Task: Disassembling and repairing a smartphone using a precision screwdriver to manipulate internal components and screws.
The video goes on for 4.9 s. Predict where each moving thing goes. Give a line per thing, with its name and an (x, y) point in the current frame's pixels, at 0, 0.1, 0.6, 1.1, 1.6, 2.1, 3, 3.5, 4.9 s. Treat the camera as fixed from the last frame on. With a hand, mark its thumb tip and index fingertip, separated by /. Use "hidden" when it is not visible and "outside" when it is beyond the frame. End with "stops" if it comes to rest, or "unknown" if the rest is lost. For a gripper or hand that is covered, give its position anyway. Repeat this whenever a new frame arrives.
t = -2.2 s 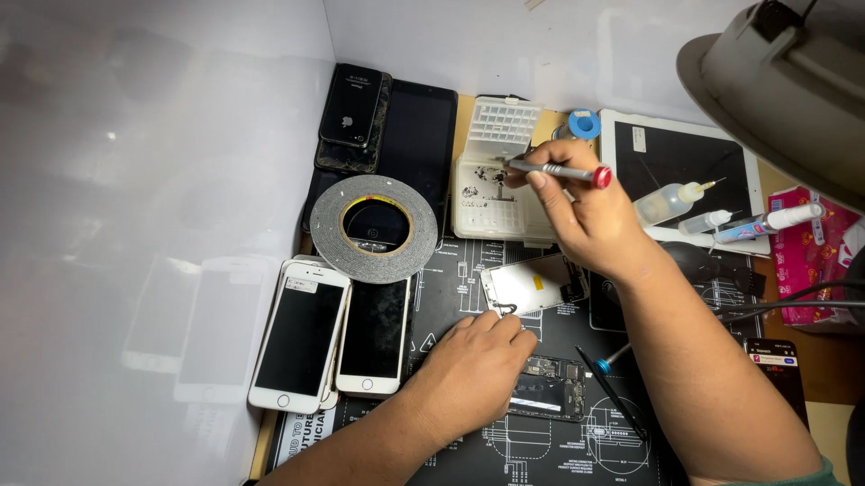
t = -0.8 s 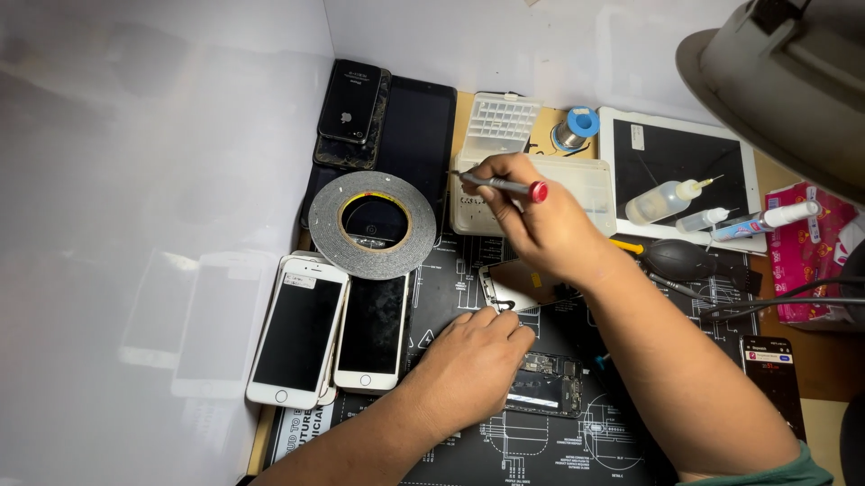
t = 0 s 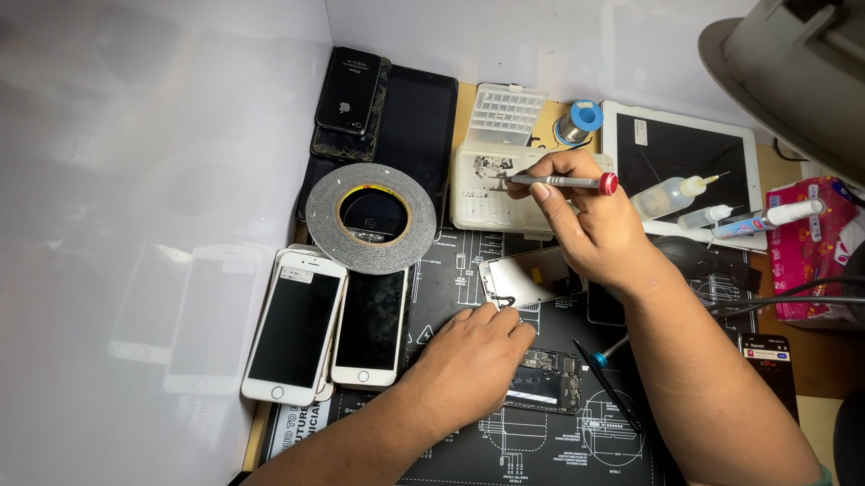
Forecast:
silver precision screwdriver with red cap: (561, 181) (557, 183) (570, 185) (581, 205) (583, 206) (560, 186) (559, 166) (559, 169) (641, 311)
left hand: (490, 358)/(512, 352) (490, 361)/(511, 352) (488, 358)/(511, 353) (487, 359)/(512, 353) (489, 356)/(512, 353) (488, 360)/(512, 353) (488, 358)/(510, 355) (485, 357)/(511, 354) (551, 316)/(550, 301)
right hand: (540, 187)/(534, 180) (538, 191)/(527, 187) (551, 191)/(541, 184) (561, 212)/(552, 208) (563, 213)/(556, 206) (538, 190)/(530, 186) (535, 172)/(533, 167) (536, 176)/(526, 189) (632, 317)/(621, 302)

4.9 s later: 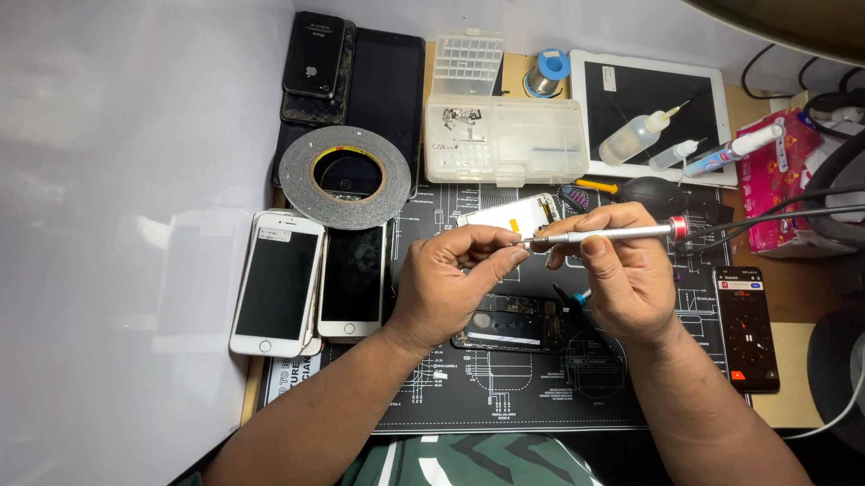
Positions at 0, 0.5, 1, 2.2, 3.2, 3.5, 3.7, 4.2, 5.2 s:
silver precision screwdriver with red cap: (605, 235) (613, 243) (611, 247) (544, 336) (531, 314) (519, 315) (513, 329) (506, 335) (494, 339)
left hand: (519, 246)/(518, 234) (523, 252)/(522, 244) (523, 257)/(523, 248) (445, 307)/(452, 290) (440, 319)/(448, 291) stops
right hand: (597, 241)/(587, 230) (602, 247)/(596, 237) (596, 250)/(589, 243) (521, 340)/(523, 329) (507, 318)/(510, 308) (492, 321)/(493, 313) (489, 336)/(489, 328) (483, 339)/(482, 332) (474, 346)/(467, 335)

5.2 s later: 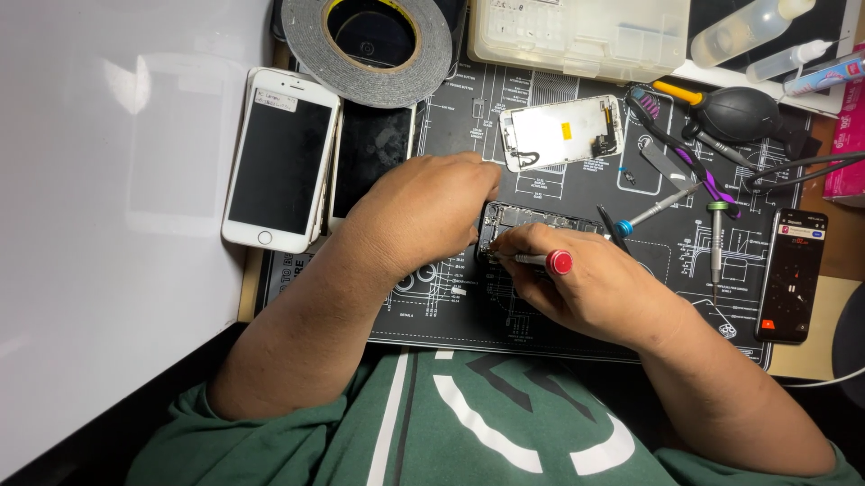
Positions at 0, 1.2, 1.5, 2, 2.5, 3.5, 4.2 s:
silver precision screwdriver with red cap: (535, 259) (606, 210) (641, 195) (648, 195) (648, 197) (668, 200) (671, 200)
left hand: (466, 230)/(478, 201) (480, 224)/(504, 196) (533, 233)/(531, 218) (539, 223)/(538, 222) (548, 227)/(546, 223) (559, 227)/(560, 223) (562, 227)/(563, 218)
right hand: (510, 265)/(504, 251) (560, 234)/(691, 175) (594, 211)/(739, 157) (596, 212)/(740, 159) (597, 213)/(747, 160) (613, 213)/(788, 171) (612, 214)/(784, 168)

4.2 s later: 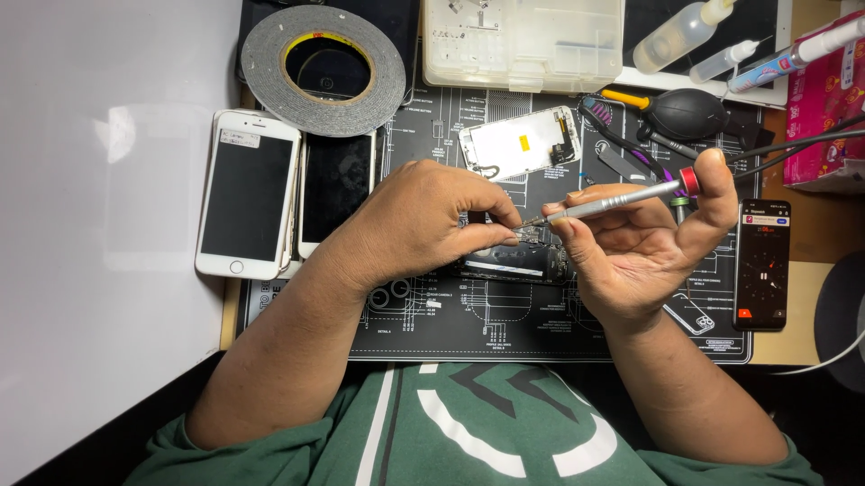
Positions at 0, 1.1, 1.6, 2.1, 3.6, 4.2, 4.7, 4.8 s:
silver precision screwdriver with red cap: (615, 203) (506, 248) (499, 247) (498, 246) (464, 260) stops
left hand: (516, 236)/(518, 227) (453, 234)/(455, 220) stops
right hand: (566, 220)/(708, 165) (482, 265)/(543, 211) (477, 265)/(533, 207) (475, 266)/(532, 207) (466, 272)/(458, 263) (464, 272)/(453, 260) (466, 268)/(462, 257) (472, 272)/(475, 257)

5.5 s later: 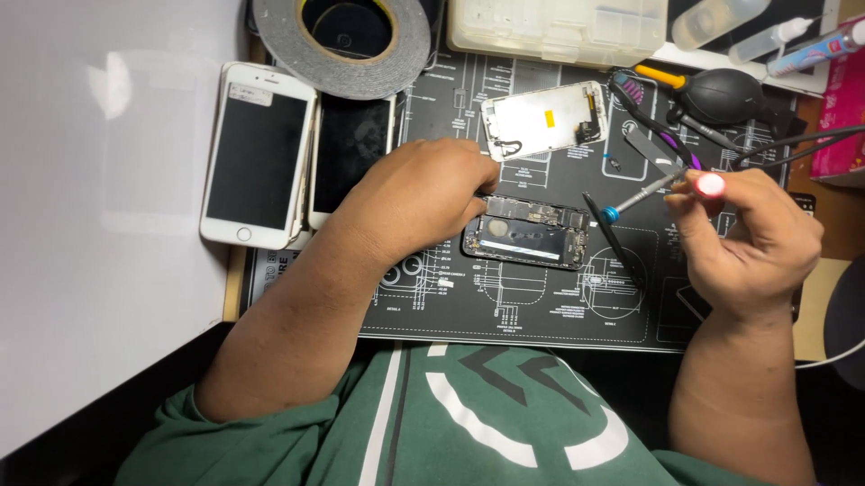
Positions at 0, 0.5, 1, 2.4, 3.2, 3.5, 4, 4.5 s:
silver precision screwdriver with red cap: (707, 190) (663, 216) (660, 221) (658, 223) (659, 229) stops
translucent plastic parts box with hinged lids: (557, 27) (557, 27) (557, 27) (557, 27) outside outside outside outside
left hand: (481, 207)/(481, 198) (517, 195)/(510, 188) (518, 232)/(509, 218) (538, 220)/(545, 138) (554, 19)/outside (513, 89)/outside (639, 64)/outside (652, 26)/outside
right hand: (680, 182)/(695, 182) (654, 220)/(663, 210) (657, 222)/(663, 216) (652, 224)/(660, 218) (656, 232)/(659, 223) stops

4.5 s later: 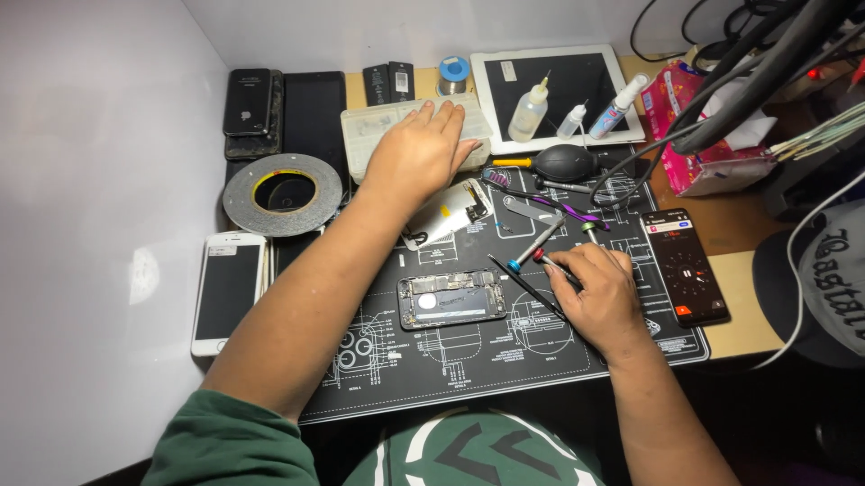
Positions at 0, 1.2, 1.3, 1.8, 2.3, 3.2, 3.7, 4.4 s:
left hand: (472, 140)/(460, 106) (405, 84)/(385, 106) (404, 83)/(386, 107) (405, 84)/(399, 98) (404, 86)/(400, 97) (405, 89)/(402, 99) stops

